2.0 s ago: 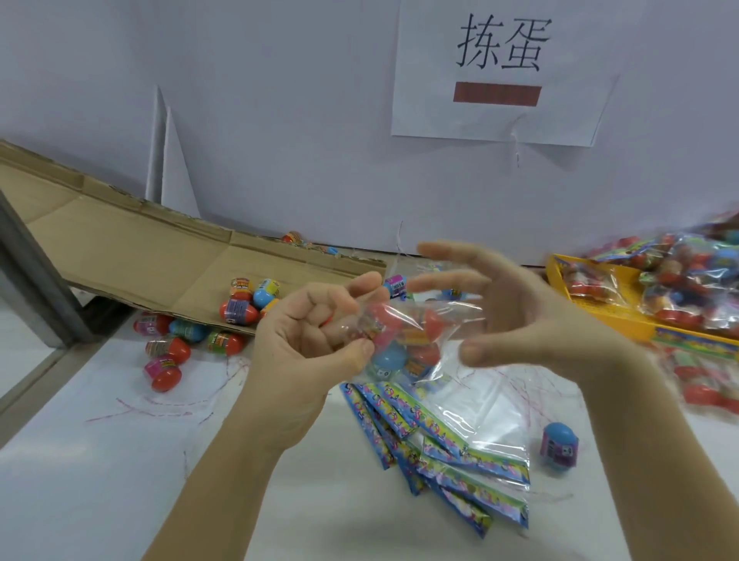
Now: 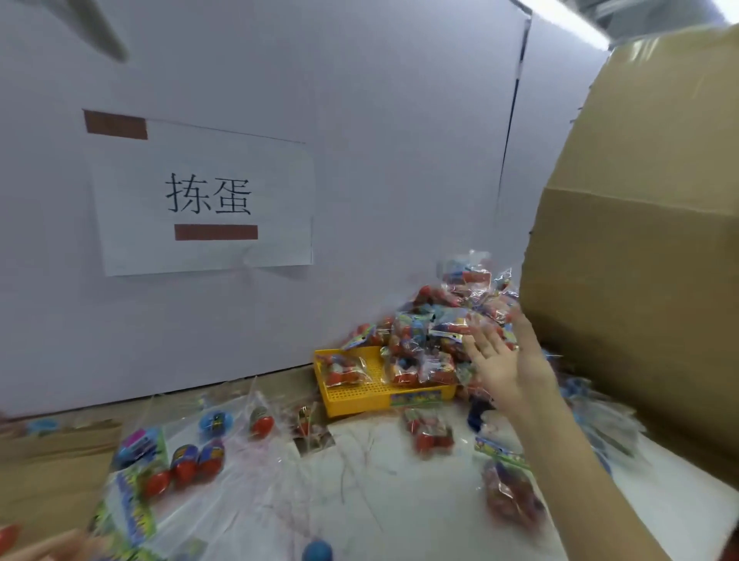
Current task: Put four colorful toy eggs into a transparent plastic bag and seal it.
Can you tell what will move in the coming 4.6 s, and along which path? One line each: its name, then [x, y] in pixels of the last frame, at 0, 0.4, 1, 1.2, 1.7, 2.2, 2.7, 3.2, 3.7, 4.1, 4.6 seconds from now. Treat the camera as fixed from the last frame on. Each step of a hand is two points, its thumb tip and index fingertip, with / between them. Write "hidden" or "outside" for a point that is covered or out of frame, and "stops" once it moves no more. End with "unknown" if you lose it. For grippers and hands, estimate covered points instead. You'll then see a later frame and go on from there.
clear plastic bag with colorful header: hidden hidden [188, 533] [182, 471] outside outside outside outside outside outside outside

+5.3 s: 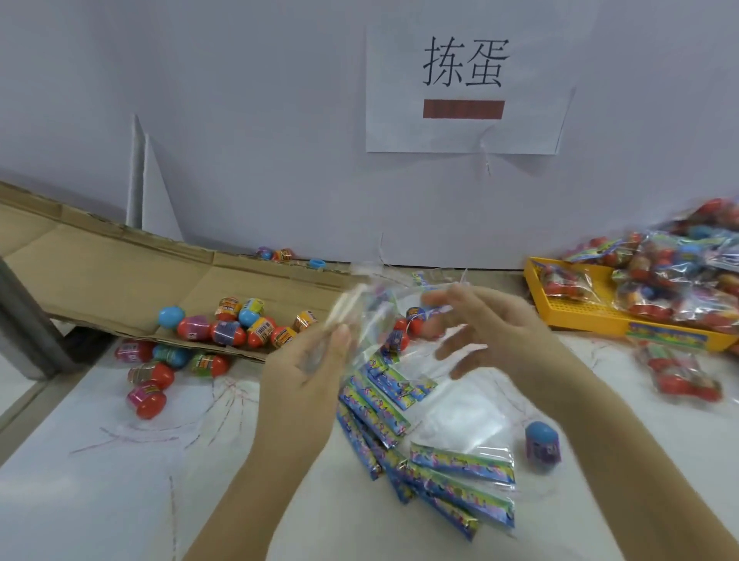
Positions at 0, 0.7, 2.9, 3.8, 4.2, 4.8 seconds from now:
clear plastic bag with colorful header: [360, 324] [366, 362] [365, 359] [368, 361] [365, 329] [350, 325]
blue toy egg with purple label: [543, 444] [553, 351] [357, 329] [366, 346] [366, 335] [317, 344]
left hand: [353, 322]/[369, 311] [370, 352]/[359, 310] [365, 347]/[357, 306] [344, 328]/[356, 301] [382, 351]/[371, 325] [355, 339]/[353, 329]
right hand: [447, 298]/[417, 309] [543, 408]/[532, 329] [511, 229]/[475, 205] [381, 328]/[387, 296] [381, 321]/[379, 325] [367, 345]/[366, 323]

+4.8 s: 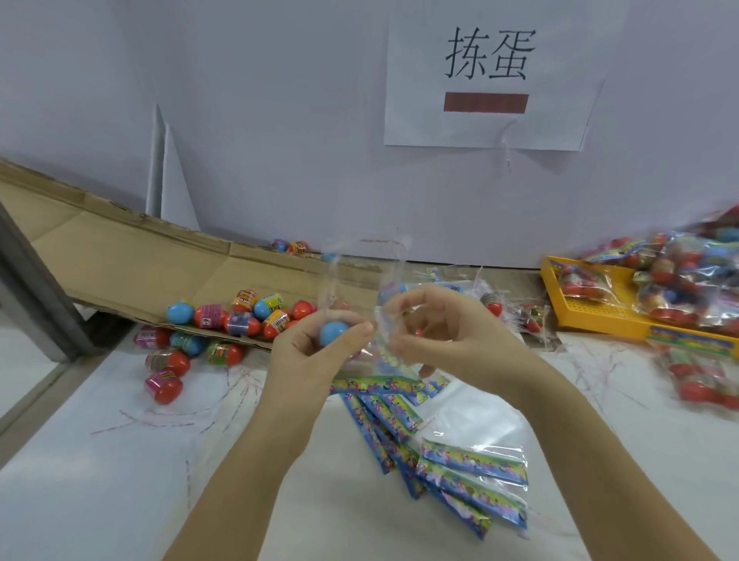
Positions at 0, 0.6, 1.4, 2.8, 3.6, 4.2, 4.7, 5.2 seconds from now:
clear plastic bag with colorful header: [367, 318] [342, 317] [390, 337] [405, 344] [391, 346] [390, 343] [389, 366] [392, 360]
blue toy egg with purple label: [335, 335] [332, 341] [358, 348] [381, 356] [364, 367] [364, 363] [376, 380] [370, 371]
red toy egg with blue and orange label: hidden [413, 332] [425, 253] [421, 276] [412, 269] [407, 286] [408, 333] [409, 343]
left hand: [372, 332]/[370, 322] [334, 307]/[351, 315] [392, 358]/[389, 309] [412, 354]/[397, 289] [383, 338]/[383, 320] [408, 360]/[377, 320] [389, 333]/[390, 325] [368, 314]/[379, 298]
right hand: [383, 339]/[382, 317] [401, 331]/[390, 306] [424, 246]/[420, 216] [422, 271]/[422, 252] [414, 266]/[411, 240] [405, 286]/[399, 256] [395, 317]/[386, 308] [379, 318]/[381, 313]

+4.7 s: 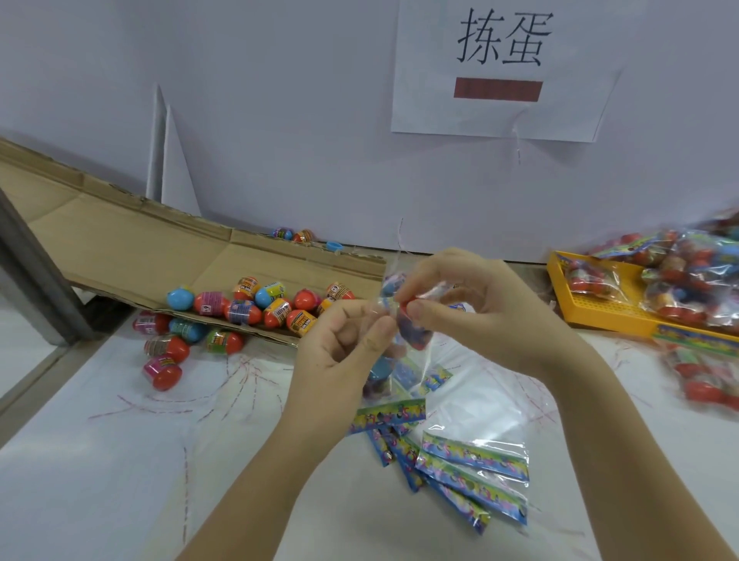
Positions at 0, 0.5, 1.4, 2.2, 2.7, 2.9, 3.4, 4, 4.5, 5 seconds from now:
clear plastic bag with colorful header: [393, 359] [395, 353] [386, 300] [367, 293] [384, 294] [402, 307] [414, 315] [381, 304] [363, 306] [391, 318]
blue toy egg with purple label: [379, 372] [372, 363] [349, 324] [334, 314] [347, 318] [365, 330] [382, 338] [363, 334] [351, 345] [368, 339]
red toy egg with blue and orange label: [413, 325] [414, 335] [386, 327] [369, 315] [380, 322] [407, 325] [415, 349] [391, 338] [385, 331] [407, 348]
red toy egg with blue label: hidden hidden hidden [449, 320] [539, 235] [488, 206] [409, 301] [355, 290] [340, 290] [375, 307]
red toy egg with dark blue label: [436, 307] [436, 307] [436, 307] [436, 307] [436, 307] [436, 307] [436, 307] [436, 307] [460, 278] [429, 222]
left hand: [393, 324]/[394, 317] [372, 304]/[384, 288] [394, 335]/[384, 299] [367, 322]/[363, 286] [382, 325]/[364, 272] [414, 338]/[384, 271] [420, 338]/[423, 300] [385, 311]/[377, 300] [371, 312]/[375, 299] [421, 344]/[398, 302]
right hand: [400, 308]/[390, 299] [383, 309]/[385, 304] [390, 300]/[390, 287] [435, 323]/[449, 301] [528, 234]/[530, 222] [498, 211]/[505, 174] [424, 296]/[408, 277] [471, 243]/[459, 225] [450, 278]/[452, 250] [435, 246]/[438, 200]

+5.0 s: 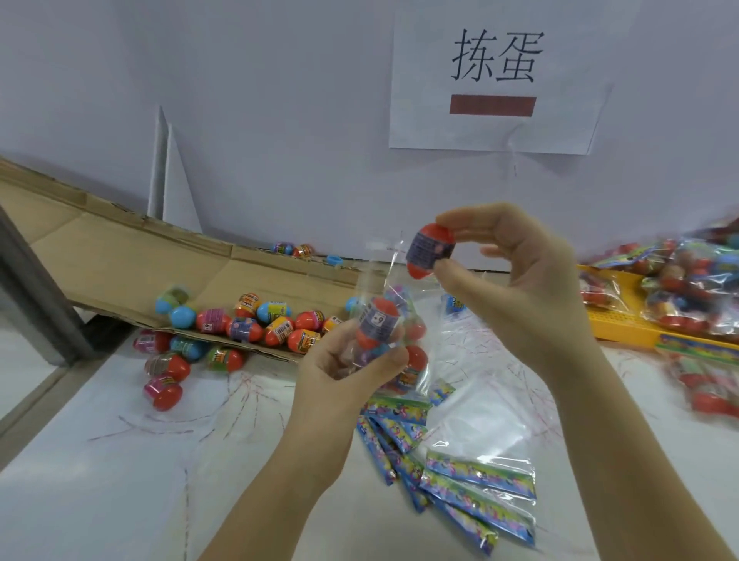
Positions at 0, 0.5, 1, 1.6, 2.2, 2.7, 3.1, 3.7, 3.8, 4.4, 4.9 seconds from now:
clear plastic bag with colorful header: [393, 335] [398, 349] [406, 340] [407, 360] [405, 359] [412, 359] [408, 343] [408, 376] [406, 375] [405, 404] [391, 403]
blue toy egg with purple label: [369, 356] hidden hidden hidden hidden hidden hidden [396, 397] [392, 399] [391, 430] [384, 425]
red toy egg with blue and orange label: [409, 365] [413, 372] [417, 377] [424, 397] [421, 392] [428, 390] [424, 384] [433, 405] [428, 406] [419, 430] [399, 418]
red toy egg with blue label: [376, 324] [378, 329] [386, 333] [393, 340] [391, 338] [389, 335] [378, 331] [387, 361] [383, 361] [391, 391] [385, 388]
red toy egg with dark blue label: [428, 250] [418, 324] [429, 335] [439, 269] [440, 273] [428, 339] [425, 333] [425, 367] [422, 369] [409, 398] [406, 393]
left hand: [423, 361]/[399, 318] [425, 356]/[403, 311] [426, 365]/[412, 321] [436, 365]/[418, 333] [422, 365]/[419, 341] [440, 363]/[425, 330] [410, 357]/[409, 326] [383, 338]/[396, 314] [377, 338]/[388, 315] [382, 339]/[384, 304] [382, 343]/[377, 302]
right hand: [435, 264]/[437, 219] [411, 271]/[409, 293] [421, 287]/[413, 316] [447, 290]/[436, 260] [465, 267]/[419, 260] [447, 298]/[414, 300] [412, 371]/[415, 278] [422, 358]/[408, 343] [429, 351]/[409, 345] [394, 325]/[389, 313] [407, 306]/[407, 317]

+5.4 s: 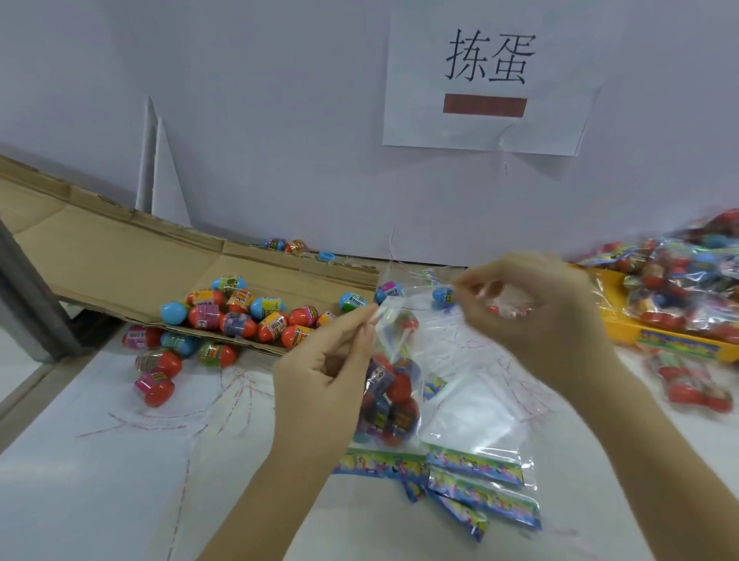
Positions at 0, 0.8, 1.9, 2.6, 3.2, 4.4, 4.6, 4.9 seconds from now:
clear plastic bag with colorful header: [388, 391] [387, 393] [381, 360] [364, 346] [376, 350] [411, 363] [416, 363] [409, 354]
blue toy egg with purple label: [374, 414] [371, 416] [366, 392] [353, 368] [362, 368] [400, 384] [405, 386] [400, 379]
red toy egg with blue and orange label: [401, 421] [402, 422] [403, 391] [388, 362] [401, 363] [437, 365] [440, 364] [434, 357]
red toy egg with blue label: [376, 379] [371, 374] [353, 356] [338, 326] [346, 325] [370, 348] [376, 353] [369, 340]
red toy egg with dark blue label: [402, 381] [404, 378] [393, 351] [374, 324] [384, 322] [409, 339] [409, 341] [407, 335]
left hand: [370, 330]/[378, 300] [361, 323]/[366, 290] [340, 310]/[342, 282] [313, 303]/[323, 289] [324, 311]/[332, 293] [326, 339]/[358, 348] [377, 340]/[364, 359] [399, 369]/[342, 360]
right hand: [454, 290]/[453, 288] [463, 259]/[459, 268] [401, 317]/[397, 315] [404, 292]/[396, 291] [412, 293]/[410, 290] [446, 293]/[448, 292] stops

